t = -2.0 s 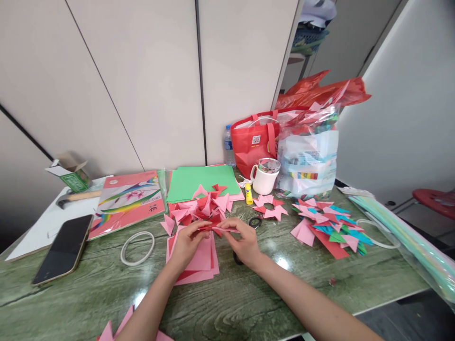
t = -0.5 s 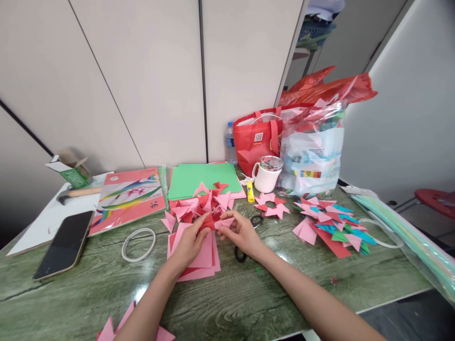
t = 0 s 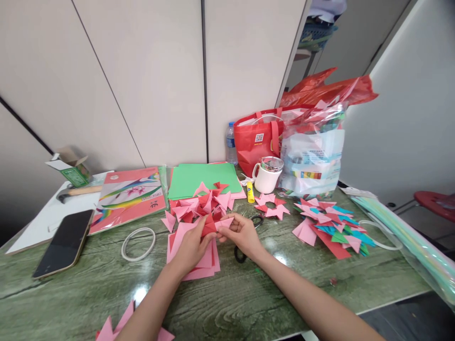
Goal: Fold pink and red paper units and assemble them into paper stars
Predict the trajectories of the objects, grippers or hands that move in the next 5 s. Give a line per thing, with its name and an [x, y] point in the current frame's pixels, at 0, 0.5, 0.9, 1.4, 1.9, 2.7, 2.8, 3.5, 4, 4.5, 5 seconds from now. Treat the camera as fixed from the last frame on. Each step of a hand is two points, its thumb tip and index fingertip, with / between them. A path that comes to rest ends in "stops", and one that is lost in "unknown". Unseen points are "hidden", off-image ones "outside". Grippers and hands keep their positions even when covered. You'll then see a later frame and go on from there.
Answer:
red and pink paper star assembly: [209, 225] [210, 227] [210, 227] [212, 226] [212, 226] [212, 224] [206, 220] [197, 216] [195, 218] [198, 223] [200, 226]
pink folded paper unit: [224, 224] [225, 225] [225, 225] [225, 224] [225, 224] [220, 224] [213, 217] [201, 212] [201, 212] [202, 217] [203, 220]
left hand: [213, 232]/[210, 215] [214, 235]/[213, 215] [214, 235]/[213, 215] [213, 235]/[214, 215] [214, 234]/[213, 216] [213, 226]/[212, 225] [209, 222]/[206, 222] [203, 220]/[201, 214] [204, 220]/[201, 212] [204, 219]/[202, 219] [201, 217]/[200, 229]
right hand: [219, 229]/[222, 222] [219, 230]/[222, 225] [218, 231]/[221, 226] [218, 230]/[221, 225] [218, 230]/[220, 226] [225, 218]/[221, 221] [232, 212]/[228, 212] [229, 225]/[215, 222] [224, 224]/[221, 216] [221, 234]/[218, 229] [223, 223]/[224, 225]

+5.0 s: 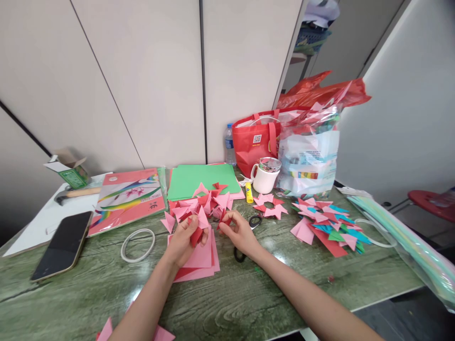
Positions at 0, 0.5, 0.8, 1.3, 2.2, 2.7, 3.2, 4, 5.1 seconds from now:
red and pink paper star assembly: [200, 226] [202, 227] [203, 226] [207, 227] [207, 228] [207, 228] [207, 228] [208, 228] [211, 233]
pink folded paper unit: [203, 220] [206, 220] [208, 224] [212, 225] stops
left hand: [200, 217]/[200, 229] [210, 226]/[210, 224] [212, 228]/[213, 224] [214, 231]/[219, 226] [212, 230]/[214, 226] [212, 229]/[215, 226] [212, 230]/[215, 227] [213, 229]/[215, 227] [218, 232]/[219, 235]
right hand: [222, 223]/[224, 225] [227, 219]/[229, 214] [225, 227]/[227, 225] [227, 228]/[228, 222] [225, 231]/[226, 230] [226, 231]/[227, 230] [226, 231]/[226, 230] [227, 232]/[226, 232] [224, 223]/[224, 223]

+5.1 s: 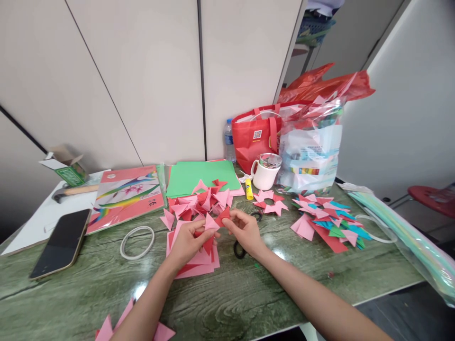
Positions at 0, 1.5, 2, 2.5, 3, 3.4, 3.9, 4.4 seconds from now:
pink folded paper unit: [211, 224] [213, 223] [210, 229] [201, 232] [203, 232] [205, 233] hidden hidden
red folded paper unit: [224, 217] [223, 214] [219, 217] [204, 217] [205, 217] [207, 217] [205, 219] [206, 221]
pink folded paper unit: hidden hidden hidden [221, 214] [221, 221] [222, 222] [228, 219] [227, 224]
left hand: [217, 229]/[219, 232] [219, 229]/[218, 234] [209, 219]/[215, 233] [208, 219]/[209, 222] [208, 220]/[210, 221] [209, 221]/[212, 220] [210, 224]/[211, 220] [209, 226]/[212, 221]
right hand: [223, 220]/[223, 221] [222, 219]/[224, 218] [219, 222]/[223, 222] [223, 224]/[214, 215] [219, 224]/[221, 220] [218, 227]/[222, 215] [224, 222]/[222, 217] [225, 227]/[221, 225]

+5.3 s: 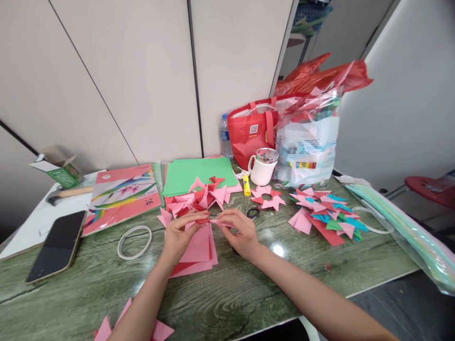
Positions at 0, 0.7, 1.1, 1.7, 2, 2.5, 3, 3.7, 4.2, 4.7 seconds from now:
red and pink paper star assembly: [202, 221] [204, 221] [205, 228] [205, 231] [206, 231] [206, 232] [206, 231] [204, 231] [198, 223] [196, 223]
pink folded paper unit: [223, 222] [223, 221] [225, 216] [219, 214] [219, 215] [219, 215] [218, 215] [215, 216] [203, 206] [196, 203]
left hand: [205, 222]/[209, 218] [204, 222]/[211, 219] [208, 225]/[213, 216] [210, 225]/[214, 219] [211, 227]/[216, 223] [212, 227]/[216, 226] [213, 227]/[217, 227] [211, 227]/[212, 229] [201, 216]/[200, 215] [195, 209]/[195, 212]
right hand: [222, 224]/[217, 224] [221, 223]/[219, 221] [222, 218]/[221, 213] [219, 217]/[225, 221] [218, 220]/[224, 222] [217, 219]/[225, 223] [217, 220]/[224, 223] [215, 220]/[219, 227] [222, 217]/[215, 209] [228, 217]/[222, 212]

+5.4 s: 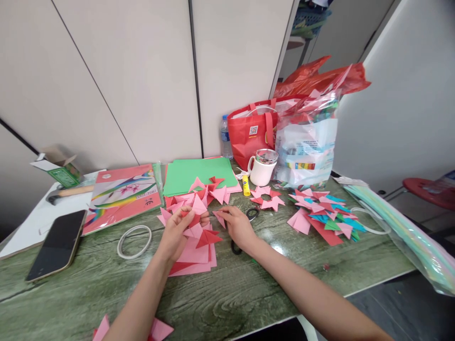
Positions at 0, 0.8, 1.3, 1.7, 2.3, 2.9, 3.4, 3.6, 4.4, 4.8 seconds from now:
red and pink paper star assembly: [200, 224] [206, 230] [204, 237] [202, 240] [203, 240] [206, 231] [206, 227] stops
pink folded paper unit: [198, 206] [195, 212] [197, 215] [200, 218] [201, 218] [203, 220] stops
pink folded paper unit: [220, 218] [212, 215] [221, 211] [220, 215] [224, 212] [231, 205] [226, 218] [227, 218] [227, 225] [227, 226]
left hand: [197, 213]/[194, 212] [202, 220]/[202, 211] [205, 219]/[207, 218] [208, 223]/[208, 226] [207, 220]/[210, 225] [210, 225]/[213, 226] [210, 228]/[212, 224] [210, 229]/[212, 225] [209, 228]/[210, 223] [208, 227]/[210, 222]
right hand: [226, 217]/[213, 213] [220, 224]/[211, 218] [220, 217]/[216, 208] [219, 217]/[224, 207] [223, 212]/[222, 210] [231, 206]/[230, 207] [224, 224]/[226, 217] [224, 224]/[227, 217] [222, 229]/[226, 226] [222, 229]/[225, 226]

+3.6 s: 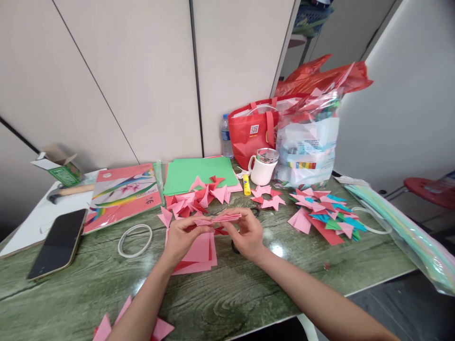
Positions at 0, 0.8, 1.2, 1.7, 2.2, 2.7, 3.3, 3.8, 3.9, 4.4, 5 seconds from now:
red and pink paper star assembly: [206, 225] [205, 225] [205, 224] [208, 230] [209, 241] [210, 242] [212, 242] [212, 244] [213, 244] [210, 246] [208, 244]
pink folded paper unit: [227, 217] [227, 224] [227, 225] [225, 218] [222, 216] [220, 216] [219, 216] [220, 217] [219, 217] [207, 216] [205, 216]
left hand: [211, 227]/[212, 223] [210, 227]/[210, 222] [209, 226]/[210, 220] [212, 228]/[215, 232] [214, 228]/[216, 227] [216, 229]/[217, 233] [218, 229]/[211, 236] [219, 230]/[206, 238] [220, 231]/[209, 238] [212, 222]/[212, 217] [210, 220]/[212, 219]
right hand: [225, 223]/[228, 216] [222, 227]/[226, 224] [222, 228]/[225, 225] [219, 225]/[221, 217] [220, 218]/[224, 220] [219, 217]/[225, 220] [218, 220]/[225, 222] [217, 221]/[225, 222] [216, 221]/[223, 222] [231, 208]/[224, 200] [231, 200]/[235, 200]

